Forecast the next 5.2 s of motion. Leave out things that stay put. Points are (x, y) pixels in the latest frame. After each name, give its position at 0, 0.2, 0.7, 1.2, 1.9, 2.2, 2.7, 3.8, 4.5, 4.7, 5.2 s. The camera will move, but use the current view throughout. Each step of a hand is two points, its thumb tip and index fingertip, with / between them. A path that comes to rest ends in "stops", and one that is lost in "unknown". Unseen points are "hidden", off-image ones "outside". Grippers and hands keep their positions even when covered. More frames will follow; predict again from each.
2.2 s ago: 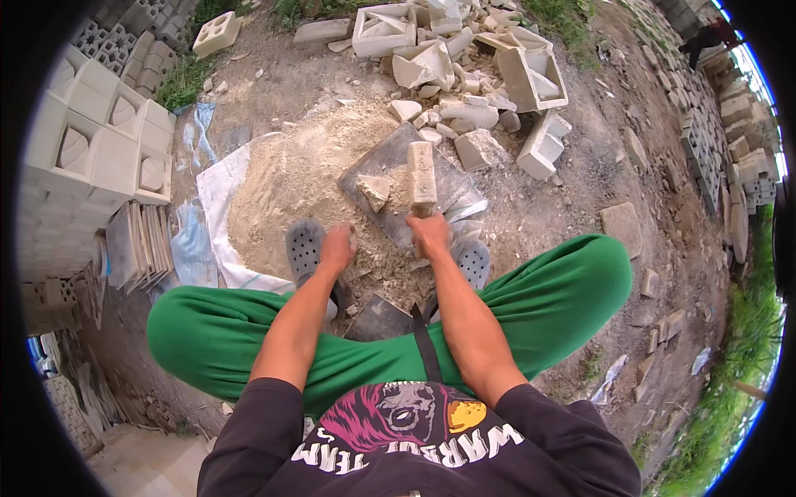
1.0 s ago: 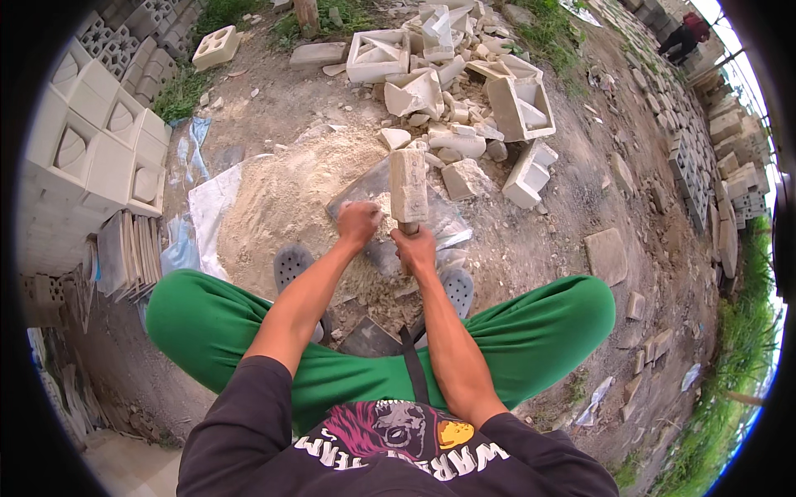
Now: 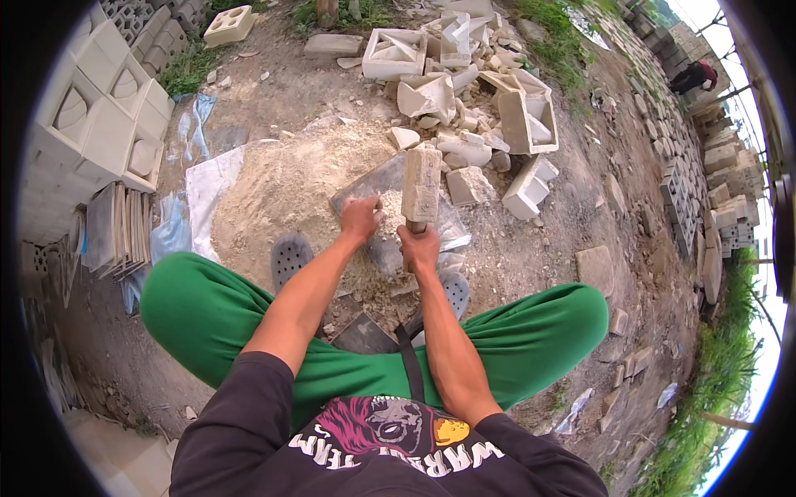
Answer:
wooden block mallet: (422, 189) (398, 204) (399, 200) (401, 201) (401, 198) (399, 199) (402, 199) (396, 204) (407, 193) (420, 183) (411, 195)
beige concrete chunk: (374, 211) (371, 215) (372, 216) (372, 217) (372, 214) (370, 215) (372, 212) (348, 209) (349, 206) (344, 197) (333, 207)
left hand: (382, 214)/(378, 210) (377, 216)/(374, 213) (376, 217)/(378, 214) (376, 217)/(377, 215) (376, 216)/(376, 214) (376, 217)/(374, 214) (378, 213)/(376, 211) (374, 232)/(373, 225) (379, 219)/(381, 215) (383, 202)/(384, 197) (372, 221)/(366, 211)
right hand: (400, 228)/(407, 233) (390, 241)/(399, 244) (390, 236)/(400, 240) (389, 237)/(397, 241) (392, 240)/(399, 244) (389, 237)/(397, 240) (392, 235)/(401, 238) (392, 244)/(400, 247) (399, 238)/(408, 240) (401, 227)/(409, 231) (398, 236)/(406, 238)

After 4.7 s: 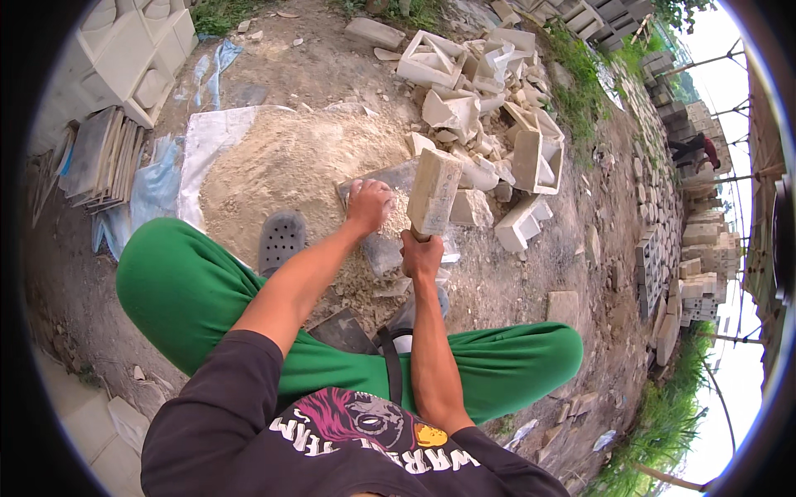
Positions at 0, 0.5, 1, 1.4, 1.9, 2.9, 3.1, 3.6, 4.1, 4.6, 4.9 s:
wooden block mallet: (433, 195) (417, 204) (431, 210) (430, 221) (421, 208) (401, 216) (401, 213) (400, 209) (422, 214) (416, 203) (410, 202)
beige concrete chunk: (354, 188) (340, 195) (351, 195) (351, 197) (351, 197) (368, 210) (363, 208) (354, 212) (378, 202) (373, 213) (370, 217)
left hand: (389, 203)/(390, 199) (372, 219)/(369, 207) (380, 215)/(381, 213) (385, 213)/(396, 197) (381, 218)/(385, 212) (374, 214)/(376, 201) (368, 213)/(366, 185) (352, 233)/(357, 195) (367, 229)/(364, 192) (370, 220)/(368, 204) (372, 220)/(365, 208)
right hand: (403, 233)/(409, 238) (394, 240)/(401, 244) (405, 247)/(412, 250) (406, 254)/(413, 260) (396, 241)/(399, 249) (382, 250)/(392, 254) (384, 251)/(394, 255) (380, 248)/(385, 256) (395, 246)/(396, 260) (391, 241)/(394, 250) (389, 233)/(394, 239)

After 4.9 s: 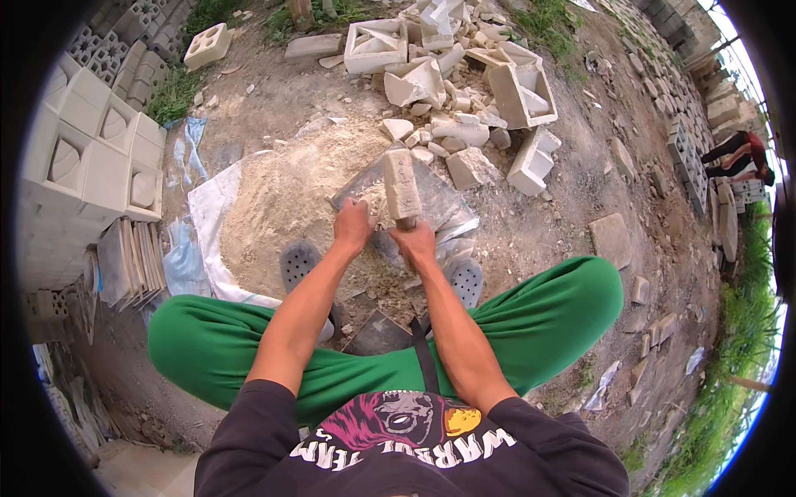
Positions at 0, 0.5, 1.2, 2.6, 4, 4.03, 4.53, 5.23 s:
wooden block mallet: (400, 188) (395, 191) (404, 174) (411, 174) (406, 173) (407, 170) (409, 178) (420, 187)
left hand: (375, 219)/(364, 210) (373, 219)/(364, 209) (375, 222)/(367, 214) (381, 219)/(373, 211) (372, 208)/(365, 207) (374, 209)/(365, 207) (375, 210)/(368, 207) (366, 186)/(362, 184)

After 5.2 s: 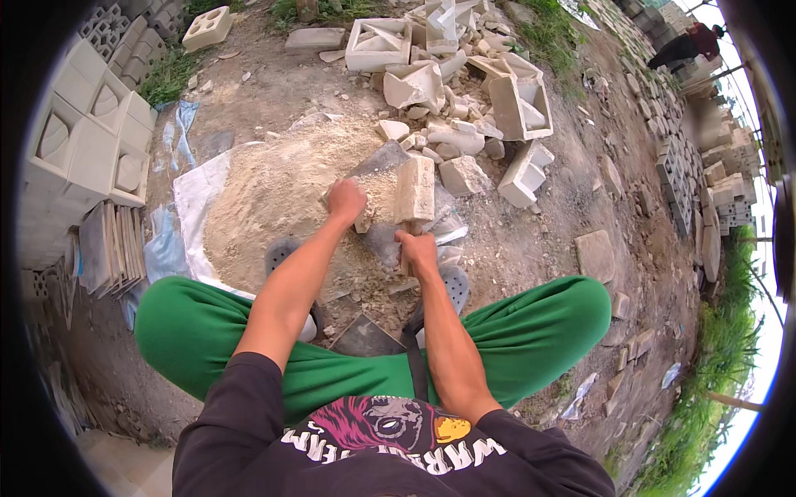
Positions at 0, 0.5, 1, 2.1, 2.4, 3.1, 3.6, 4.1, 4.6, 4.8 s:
wooden block mallet: (415, 193) (412, 192) (404, 178) (400, 192) (410, 189) (404, 167) (416, 170) (402, 181) (407, 187) (418, 156)
left hand: (360, 187)/(356, 184) (374, 194)/(376, 191) (376, 216)/(371, 189) (362, 232)/(359, 206) (364, 227)/(352, 214) (365, 219)/(355, 199) (365, 219)/(357, 204) (364, 218)/(356, 204) (361, 215)/(358, 202) (355, 215)/(355, 199)
right hand: (397, 236)/(402, 244) (396, 234)/(399, 246) (391, 222)/(398, 228) (388, 236)/(394, 242) (392, 232)/(396, 239) (387, 215)/(395, 218) (398, 215)/(404, 219) (388, 227)/(395, 229) (388, 226)/(394, 230) (389, 207)/(397, 207)

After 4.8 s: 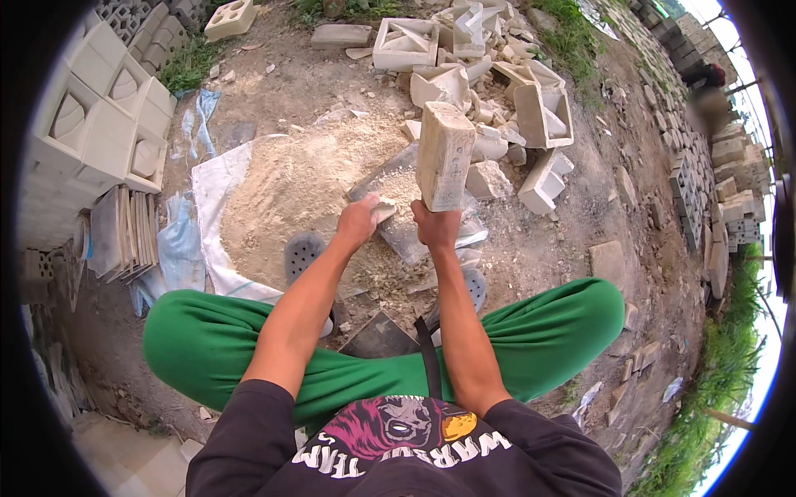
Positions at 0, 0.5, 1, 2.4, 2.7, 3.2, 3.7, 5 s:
wooden block mallet: (444, 158) (439, 160) (435, 164) (400, 198) (413, 169) (410, 171) (437, 184) (411, 190)
right hand: (413, 206)/(420, 206) (410, 209)/(420, 207) (412, 212)/(418, 214) (397, 232)/(406, 229) (395, 219)/(404, 213) (392, 221)/(404, 214) (417, 225)/(422, 230) (409, 236)/(417, 240)

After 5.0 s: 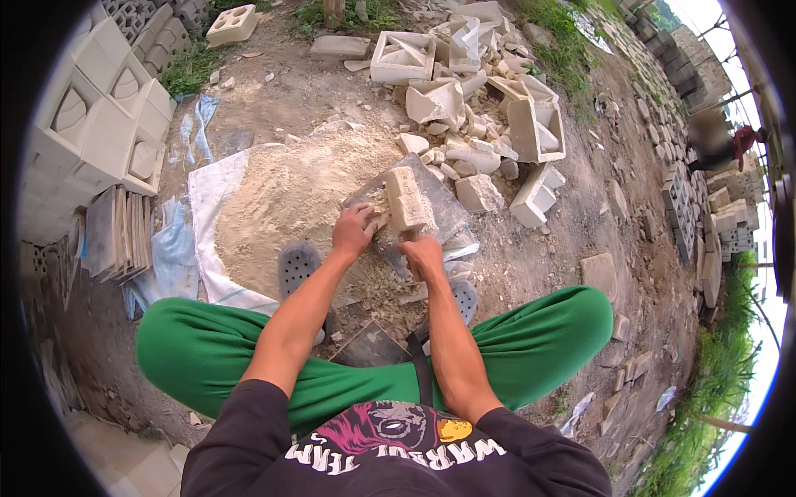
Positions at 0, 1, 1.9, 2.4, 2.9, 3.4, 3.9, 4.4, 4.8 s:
wooden block mallet: (405, 201) (407, 209) (426, 215) (426, 198) (415, 197) (410, 199) (403, 207) (403, 210) (418, 210)
left hand: (376, 224)/(372, 207) (377, 220)/(377, 208) (388, 201)/(394, 189) (384, 205)/(387, 201) (377, 224)/(372, 201) (375, 223)/(371, 205) (376, 220)/(376, 202) (376, 220)/(376, 202) (371, 218)/(370, 199)

